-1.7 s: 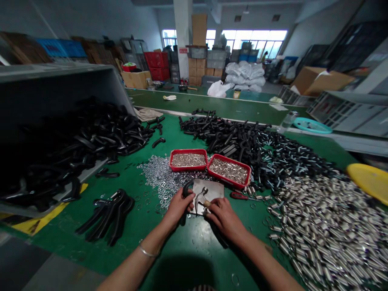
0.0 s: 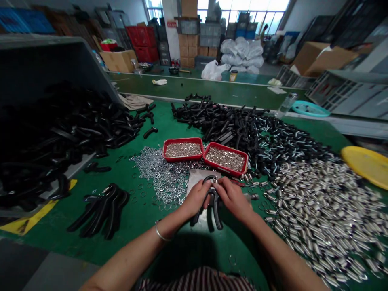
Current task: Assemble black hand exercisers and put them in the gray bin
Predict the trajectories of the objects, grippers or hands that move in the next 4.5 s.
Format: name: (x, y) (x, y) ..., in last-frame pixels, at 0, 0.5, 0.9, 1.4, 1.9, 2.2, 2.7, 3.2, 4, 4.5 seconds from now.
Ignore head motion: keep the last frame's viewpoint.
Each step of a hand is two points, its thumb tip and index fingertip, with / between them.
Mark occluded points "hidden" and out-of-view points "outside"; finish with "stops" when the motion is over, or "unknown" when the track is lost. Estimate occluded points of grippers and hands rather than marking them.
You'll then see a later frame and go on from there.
claw hammer with wooden handle: (249, 227) (249, 227) (249, 227) (249, 227) (249, 227) (249, 227) (249, 227) (249, 227) (259, 217) (231, 189)
black hand exerciser with spring: (215, 202) (208, 190) (206, 196) (203, 188) (203, 188) (203, 188) (205, 189) (206, 184) (207, 188) (205, 187)
black plastic handle: (199, 209) (193, 207) (189, 206) (191, 189) (191, 189) (191, 189) hidden hidden hidden hidden
left hand: (211, 180)/(214, 189) (209, 183)/(205, 177) (211, 195)/(204, 185) (214, 152)/(215, 154) (211, 151)/(211, 150) (194, 174)/(195, 173) (203, 179)/(201, 181) (209, 193)/(206, 184) (203, 194)/(208, 184) (203, 193)/(202, 173)
right hand: (215, 184)/(216, 187) (212, 180)/(210, 184) (205, 183)/(205, 185) (223, 154)/(223, 155) (225, 152)/(222, 151) (216, 173)/(217, 176) (212, 169)/(212, 174) (209, 175)/(211, 176) (249, 203)/(250, 206) (225, 185)/(224, 192)

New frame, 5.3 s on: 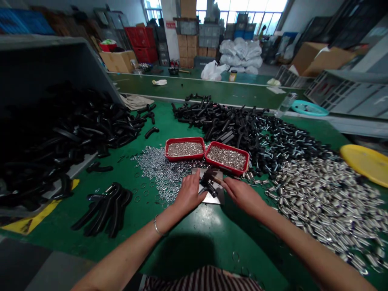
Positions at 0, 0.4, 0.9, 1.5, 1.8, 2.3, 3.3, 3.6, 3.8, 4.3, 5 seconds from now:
claw hammer with wooden handle: (229, 190) (251, 211) (260, 213) stops
red-handled screwdriver: (239, 180) (239, 180) (234, 180) (224, 161) (215, 162) (204, 164) (206, 164) (209, 162) (210, 164) (199, 164) (211, 161)
left hand: (206, 190)/(201, 168) (207, 187)/(205, 172) (215, 193)/(206, 178) (202, 190)/(201, 179) stops
right hand: (222, 185)/(222, 190) (246, 199)/(245, 210) (238, 184)/(238, 182) (224, 164)/(223, 166) (213, 167)/(214, 169) (203, 172)/(206, 171) (206, 172)/(210, 172) (213, 163)/(213, 166) (211, 168)/(213, 169) (201, 172)/(205, 171) (214, 167)/(217, 168)

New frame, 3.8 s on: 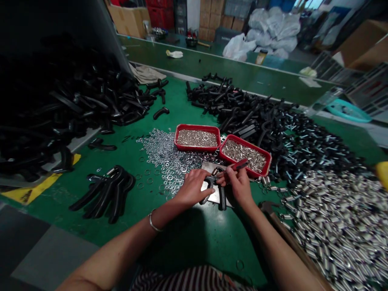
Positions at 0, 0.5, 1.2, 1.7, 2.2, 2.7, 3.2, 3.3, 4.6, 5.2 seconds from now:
red-handled screwdriver: (235, 167) (223, 166) (239, 165) (234, 165) (222, 156) (242, 186) (264, 200) stops
left hand: (213, 190)/(212, 177) (214, 190)/(212, 176) (213, 190)/(211, 176) (213, 191)/(211, 177) (214, 190)/(211, 176) (215, 179)/(210, 176) (188, 133)/(190, 135) (190, 134)/(191, 135) (217, 180)/(216, 180) (216, 183)/(214, 182)
right hand: (229, 168)/(229, 169) (216, 171)/(220, 169) (233, 168)/(234, 169) (228, 168)/(229, 168) (219, 162)/(217, 163) (246, 193)/(247, 191) (208, 139)/(208, 141) (206, 139)/(206, 140) (229, 177)/(229, 179) (219, 180)/(219, 181)

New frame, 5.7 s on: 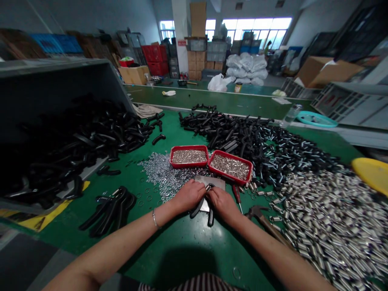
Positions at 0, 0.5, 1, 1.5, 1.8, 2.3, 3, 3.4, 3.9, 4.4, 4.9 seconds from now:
claw hammer with wooden handle: (276, 234) (276, 234) (288, 242) (306, 243) (283, 235) (244, 216) (248, 228) (254, 231) (254, 230) (255, 233) (255, 235)
black hand exerciser with spring: (207, 200) (212, 199) (215, 199) (211, 198) stops
left hand: (205, 194)/(203, 194) (209, 196)/(206, 196) (214, 197)/(213, 195) (208, 182)/(207, 183) (182, 154)/(182, 156) (180, 155)/(180, 154) (196, 162)/(196, 162) (186, 150)/(185, 150) (187, 148)/(188, 149) (212, 181)/(213, 182) (216, 181)/(216, 183)
right hand: (208, 196)/(207, 195) (240, 212)/(234, 204) (269, 229)/(271, 231) (269, 219)/(271, 221) (267, 224)/(267, 234) (233, 208)/(236, 215) (241, 219)/(241, 231) (244, 217)/(242, 224) stops

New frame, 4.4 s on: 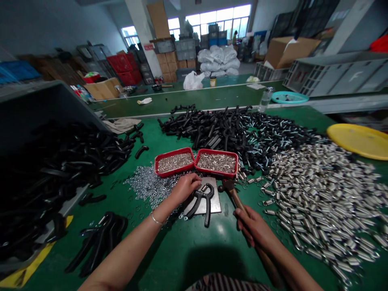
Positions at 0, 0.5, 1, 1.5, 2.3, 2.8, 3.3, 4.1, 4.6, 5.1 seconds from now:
claw hammer with wooden handle: (249, 224) (249, 226) (247, 223) (247, 221) (231, 194) (226, 198) (232, 207) (243, 242) stops
black hand exerciser with spring: (202, 199) (202, 199) (204, 199) (204, 199) (204, 200) (203, 200) (193, 204) (87, 239) stops
steel coil spring: hidden hidden hidden hidden hidden hidden hidden hidden (237, 178) (216, 210)
left hand: (200, 182)/(202, 183) (204, 181)/(204, 183) (206, 182)/(206, 183) (207, 182)/(206, 184) (197, 206)/(196, 207) (196, 203)/(194, 203) (184, 206)/(181, 205) (135, 206)/(139, 204) (145, 207)/(150, 207) (145, 203)/(149, 201)
right hand: (236, 208)/(237, 214) (236, 209)/(238, 216) (236, 208)/(238, 216) (236, 207)/(238, 215) (226, 188)/(230, 195) (221, 198)/(225, 202) (235, 210)/(233, 204) (243, 200)/(239, 199) (236, 184)/(238, 183) (216, 215)/(218, 209)

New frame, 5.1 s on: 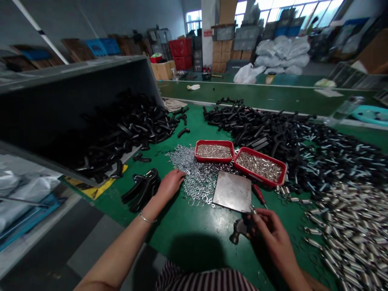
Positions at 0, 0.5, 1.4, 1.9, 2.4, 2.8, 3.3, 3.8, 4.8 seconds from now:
black plastic handle: (184, 132) (184, 132) (184, 132) (184, 132) (186, 131) (203, 137) (233, 193) (240, 200) (236, 188)
steel coil spring: (253, 212) (231, 212) (246, 206) (248, 187) (241, 191) (252, 191) (259, 187) (256, 186) (250, 184)
left hand: (183, 178)/(186, 178) (187, 175)/(189, 176) (243, 206)/(244, 207) (206, 143)/(206, 142) (189, 130)/(187, 130) (206, 141)/(209, 133) (241, 189)/(239, 180) (247, 203)/(247, 193) (245, 178)/(244, 179)
right hand: (255, 216)/(255, 212) (234, 216)/(233, 213) (251, 203)/(245, 205) (249, 189)/(244, 187) (240, 190)/(238, 191) (251, 191)/(250, 190) (258, 185)/(258, 184) unknown

